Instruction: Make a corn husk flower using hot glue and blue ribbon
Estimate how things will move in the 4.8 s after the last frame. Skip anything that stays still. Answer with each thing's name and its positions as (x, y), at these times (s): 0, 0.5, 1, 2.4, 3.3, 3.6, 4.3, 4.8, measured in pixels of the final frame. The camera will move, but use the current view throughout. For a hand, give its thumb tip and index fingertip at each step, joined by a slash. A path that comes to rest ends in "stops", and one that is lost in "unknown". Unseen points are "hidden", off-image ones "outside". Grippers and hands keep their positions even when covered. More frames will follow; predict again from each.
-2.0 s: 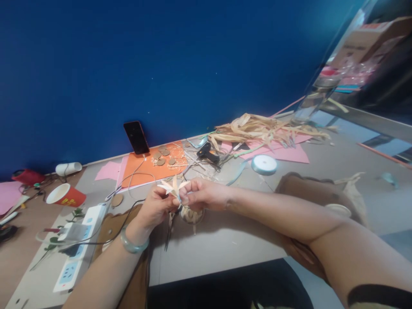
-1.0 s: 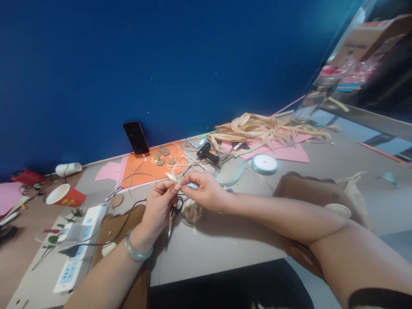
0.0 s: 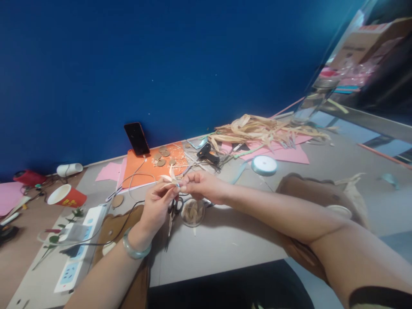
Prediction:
left hand: (179, 188)/(179, 192) (178, 184)/(178, 189) (179, 182)/(176, 187) (176, 184)/(175, 189) (179, 182)/(177, 185) stops
right hand: (179, 189)/(185, 189) (181, 187)/(181, 187) (182, 186)/(181, 186) (178, 191)/(183, 192) (178, 180)/(186, 189) (181, 183)/(184, 188) (179, 182)/(184, 186) (178, 187)/(182, 187)

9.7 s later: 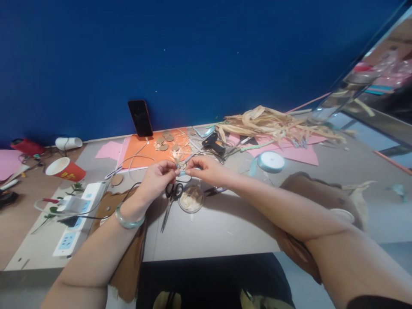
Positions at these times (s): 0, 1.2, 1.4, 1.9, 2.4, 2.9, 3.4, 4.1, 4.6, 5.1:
corn husk flower: (178, 163) (175, 163) (175, 163) (171, 160) (168, 158) stops
light blue ribbon: (183, 173) (193, 173) (192, 174) (189, 172) (178, 166) (175, 167) stops
black hot glue gun: (212, 143) (210, 143) (211, 143) (212, 119) (195, 158) (191, 162) (190, 164) stops
left hand: (184, 171)/(178, 170) (182, 173)/(175, 170) (182, 173)/(176, 170) (177, 167)/(172, 167) (175, 163)/(170, 164) stops
right hand: (186, 172)/(188, 173) (214, 147)/(216, 140) (217, 150)/(218, 139) (213, 136)/(209, 133) (203, 165)/(205, 165) (199, 170)/(201, 170) (198, 171)/(200, 170) (198, 170)/(197, 167) (198, 170)/(199, 170) (197, 171)/(199, 170)

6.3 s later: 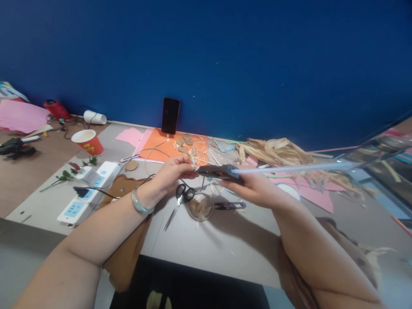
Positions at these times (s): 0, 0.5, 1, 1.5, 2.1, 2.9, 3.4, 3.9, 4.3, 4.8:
corn husk flower: (194, 160) (194, 160) (193, 160) (193, 159) (194, 158) (202, 167) (199, 165) (197, 164) (197, 164) (199, 167)
light blue ribbon: (197, 170) (197, 169) (197, 169) (197, 170) (205, 172) (207, 181) (205, 179) (204, 180) (204, 180) (212, 181)
black hot glue gun: (220, 173) (220, 173) (221, 172) (221, 173) (239, 150) (246, 161) stops
left hand: (198, 167)/(191, 166) (198, 166)/(191, 165) (198, 166)/(191, 165) (198, 165)/(191, 164) (201, 167)/(192, 165) (209, 181)/(198, 176) (207, 178)/(196, 175) (205, 177)/(196, 175) (206, 177)/(197, 175) (208, 179)/(199, 178)
right hand: (222, 181)/(219, 179) (223, 182)/(220, 180) (223, 181)/(220, 180) (224, 182)/(222, 183) (238, 157)/(242, 151) (208, 178)/(199, 177) (206, 179)/(207, 182) (205, 182)/(204, 182) stops

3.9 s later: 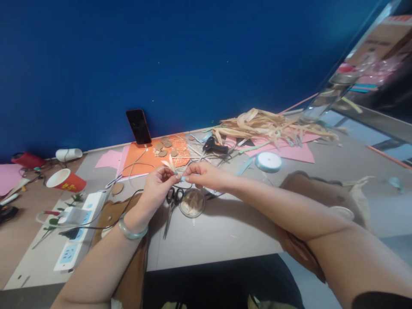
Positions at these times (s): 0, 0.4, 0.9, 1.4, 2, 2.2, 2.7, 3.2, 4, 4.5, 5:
light blue ribbon: (183, 179) (183, 178) (191, 177) (191, 177) (184, 177) (184, 175) (184, 175) (187, 174) (184, 171) (208, 172) (202, 175)
right hand: (184, 180)/(184, 180) (185, 180)/(183, 180) (184, 182)/(184, 181) (184, 181)/(184, 181) (183, 180)/(185, 179) (183, 178)/(186, 178) (183, 178)/(187, 177) (182, 178)/(187, 176) (186, 171)/(186, 175) (189, 147)/(189, 155) (219, 181)/(225, 185)

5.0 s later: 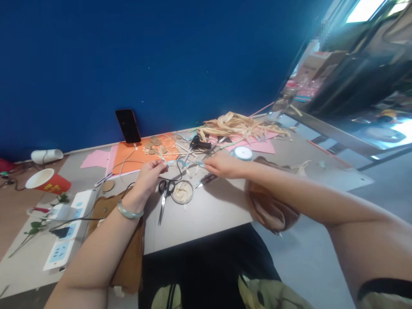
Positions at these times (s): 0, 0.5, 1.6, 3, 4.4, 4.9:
light blue ribbon: (192, 165) (183, 163) (196, 159) (201, 158) (204, 158) (225, 157)
small thread snips: (207, 179) (201, 176) (182, 159) (185, 161) (185, 160) (190, 153)
right hand: (205, 170)/(211, 173) (210, 177)/(208, 179) (176, 166)/(181, 175) (177, 169)/(180, 175) (178, 168)/(183, 176) (182, 159)/(185, 163)

